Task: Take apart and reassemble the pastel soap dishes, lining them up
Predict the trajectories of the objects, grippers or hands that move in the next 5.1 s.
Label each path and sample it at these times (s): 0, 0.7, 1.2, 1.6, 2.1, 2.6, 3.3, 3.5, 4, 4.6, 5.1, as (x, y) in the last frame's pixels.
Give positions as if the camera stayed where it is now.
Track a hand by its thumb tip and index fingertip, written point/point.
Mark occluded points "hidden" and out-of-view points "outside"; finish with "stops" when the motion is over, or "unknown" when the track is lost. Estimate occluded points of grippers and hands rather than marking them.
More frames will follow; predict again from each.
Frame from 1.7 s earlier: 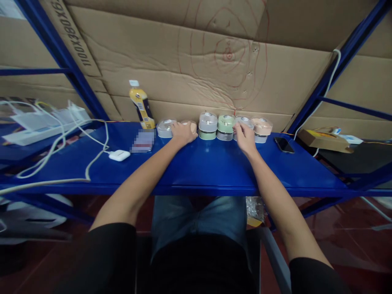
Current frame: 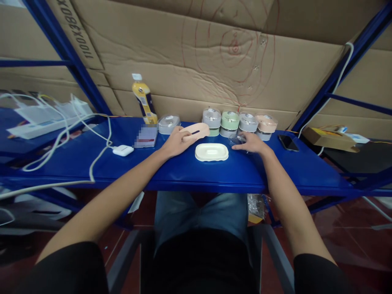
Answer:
peach soap dish: (195, 132) (211, 149) (207, 149) (188, 136) (192, 126) stops
grey soap dish: (169, 124) (169, 124) (169, 124) (169, 124) (170, 122) (172, 121) (214, 150) (216, 152) (208, 139) (200, 137) (215, 149)
clear soap dish lid: (239, 142) (212, 143) (207, 145) (189, 132) (192, 122) stops
clear soap dish lid: hidden hidden hidden hidden hidden hidden (215, 146) (223, 138) (242, 131) (240, 143) (218, 144)
left hand: (196, 140)/(194, 138) (212, 162)/(206, 132) (208, 162)/(207, 137) (194, 144)/(182, 131) (183, 125)/(176, 114) (177, 126)/(162, 114) (213, 162)/(215, 135) (214, 163)/(213, 135) (205, 148)/(207, 143) (198, 146)/(198, 139) (213, 162)/(211, 133)
right hand: (232, 148)/(235, 136) (208, 156)/(202, 138) (206, 160)/(202, 138) (206, 142)/(208, 133) (208, 141)/(210, 138) (210, 139)/(211, 137) (210, 161)/(208, 136) (218, 147)/(219, 133) (234, 135)/(238, 130) (237, 152)/(239, 138) (217, 156)/(211, 137)

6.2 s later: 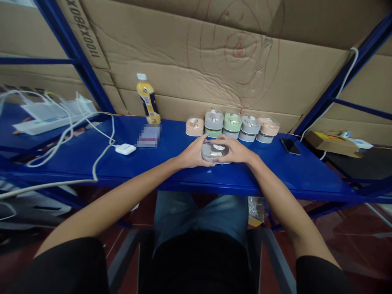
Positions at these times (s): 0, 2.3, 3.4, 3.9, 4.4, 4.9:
grey soap dish: (216, 152) (174, 115) stops
peach soap dish: (269, 127) (252, 108) (214, 147) (192, 139) (214, 148) (216, 150)
clear soap dish lid: hidden (254, 104) (239, 142) (238, 147) (231, 137) (216, 146)
left hand: (214, 166)/(211, 134) (206, 129)/(200, 114) (211, 154)/(213, 150) (192, 144)/(188, 142) (216, 159)/(211, 134) (213, 164)/(211, 133)
right hand: (214, 162)/(206, 142) (248, 117)/(261, 103) (234, 149)/(236, 138) (236, 158)/(235, 140) (224, 150)/(221, 130) (213, 158)/(208, 139)

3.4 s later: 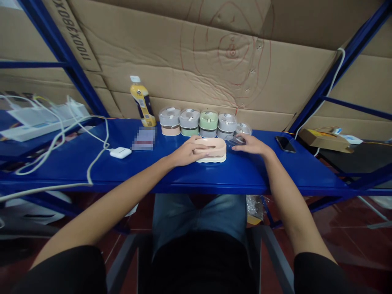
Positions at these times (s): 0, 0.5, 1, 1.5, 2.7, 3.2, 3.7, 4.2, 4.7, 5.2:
peach soap dish: (211, 148) (188, 140) (210, 148) (212, 151) (257, 134) stops
grey soap dish: (244, 131) (244, 131) (244, 131) (244, 131) (244, 131) (241, 134) (239, 153) (207, 152) (195, 138) (187, 140)
clear soap dish lid: (235, 142) (234, 147) (227, 138) (212, 146) hidden hidden hidden hidden hidden hidden
clear soap dish lid: hidden hidden hidden hidden hidden hidden (238, 149) (215, 146) (233, 148) (231, 149)
left hand: (207, 155)/(210, 151) (189, 146)/(185, 143) (212, 159)/(207, 135) (210, 165)/(207, 134) (208, 161)/(206, 143) (208, 162)/(208, 145) (210, 165)/(208, 142) (208, 165)/(207, 141) (195, 145)/(193, 143) (190, 148)/(184, 142)
right hand: (231, 149)/(232, 138) (233, 157)/(231, 140) (221, 150)/(217, 131) (209, 159)/(204, 140) (259, 128)/(266, 130) (235, 141)/(239, 130) (232, 155)/(236, 140) (215, 157)/(211, 138) (231, 156)/(229, 141) (230, 161)/(228, 143)

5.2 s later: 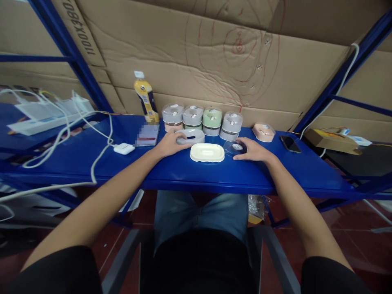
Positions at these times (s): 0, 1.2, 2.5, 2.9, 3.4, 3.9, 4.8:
grey soap dish: (190, 137) (212, 153) (247, 131) stops
grey soap dish: (232, 122) (232, 122) (234, 122) (238, 126) (220, 148) (214, 151) (192, 137)
clear soap dish lid: (235, 148) (213, 149) hidden hidden hidden hidden hidden
clear soap dish lid: hidden hidden hidden hidden (220, 144) (220, 141) (237, 146)
left hand: (193, 146)/(187, 140) (208, 163)/(205, 135) (233, 133)/(244, 123) (235, 134)/(247, 127) (213, 160)/(221, 139) (210, 160)/(212, 136) (192, 143)/(189, 140)
right hand: (233, 160)/(231, 141) (210, 161)/(206, 142) (248, 134)/(247, 130) (254, 122)/(250, 125) (215, 157)/(211, 139) (219, 154)/(218, 134) (234, 157)/(235, 140)

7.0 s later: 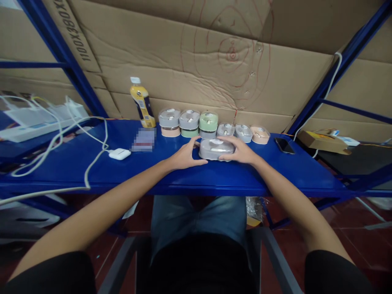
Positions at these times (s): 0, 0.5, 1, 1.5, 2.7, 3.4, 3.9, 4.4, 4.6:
grey soap dish: (216, 149) (260, 127) stops
grey soap dish: (226, 131) (226, 131) (224, 132) (228, 147) (193, 140) (207, 149) (206, 153) (207, 153) (224, 150)
clear soap dish lid: hidden hidden hidden (227, 143) (232, 147) (232, 138) (206, 149) (208, 150) (225, 147)
left hand: (207, 162)/(203, 137) (206, 159)/(202, 140) (206, 160)/(204, 141) (208, 165)/(204, 139) (193, 148)/(191, 145) (205, 158)/(202, 140) (206, 168)/(202, 135) (205, 162)/(201, 137) (202, 155)/(202, 141)
right hand: (218, 159)/(215, 138) (254, 126)/(267, 123) (217, 141)/(221, 127) (219, 146)/(230, 138) (227, 157)/(229, 142) (227, 147)/(229, 131) (201, 162)/(196, 143) (209, 164)/(205, 143) (224, 160)/(228, 142)

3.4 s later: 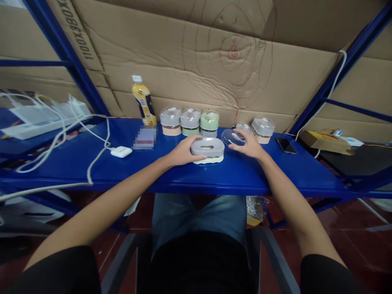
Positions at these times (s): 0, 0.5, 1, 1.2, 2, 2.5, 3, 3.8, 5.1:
grey soap dish: (208, 148) (206, 152) (208, 152) (225, 149) (227, 130) stops
green soap dish: (209, 120) (209, 120) (209, 120) (209, 120) (207, 118) (210, 126) (206, 152) (189, 139) (207, 152)
clear soap dish lid: (233, 137) (207, 148) (209, 149) (225, 146) hidden hidden hidden hidden hidden
clear soap dish lid: hidden hidden hidden hidden hidden (212, 122) (207, 148) (233, 148) (208, 147)
left hand: (206, 157)/(203, 139) (207, 167)/(203, 134) (206, 161)/(202, 136) (202, 154)/(203, 140) (203, 154)/(203, 144) (203, 150)/(198, 129) (205, 164)/(204, 137) (189, 143)/(187, 143) (205, 166)/(202, 137)
right hand: (228, 146)/(230, 131) (202, 161)/(197, 142) (210, 163)/(206, 142) (224, 159)/(229, 141) (202, 121)/(216, 114) (212, 132)/(216, 118) (205, 164)/(202, 140) (233, 158)/(231, 142) (204, 158)/(201, 141)

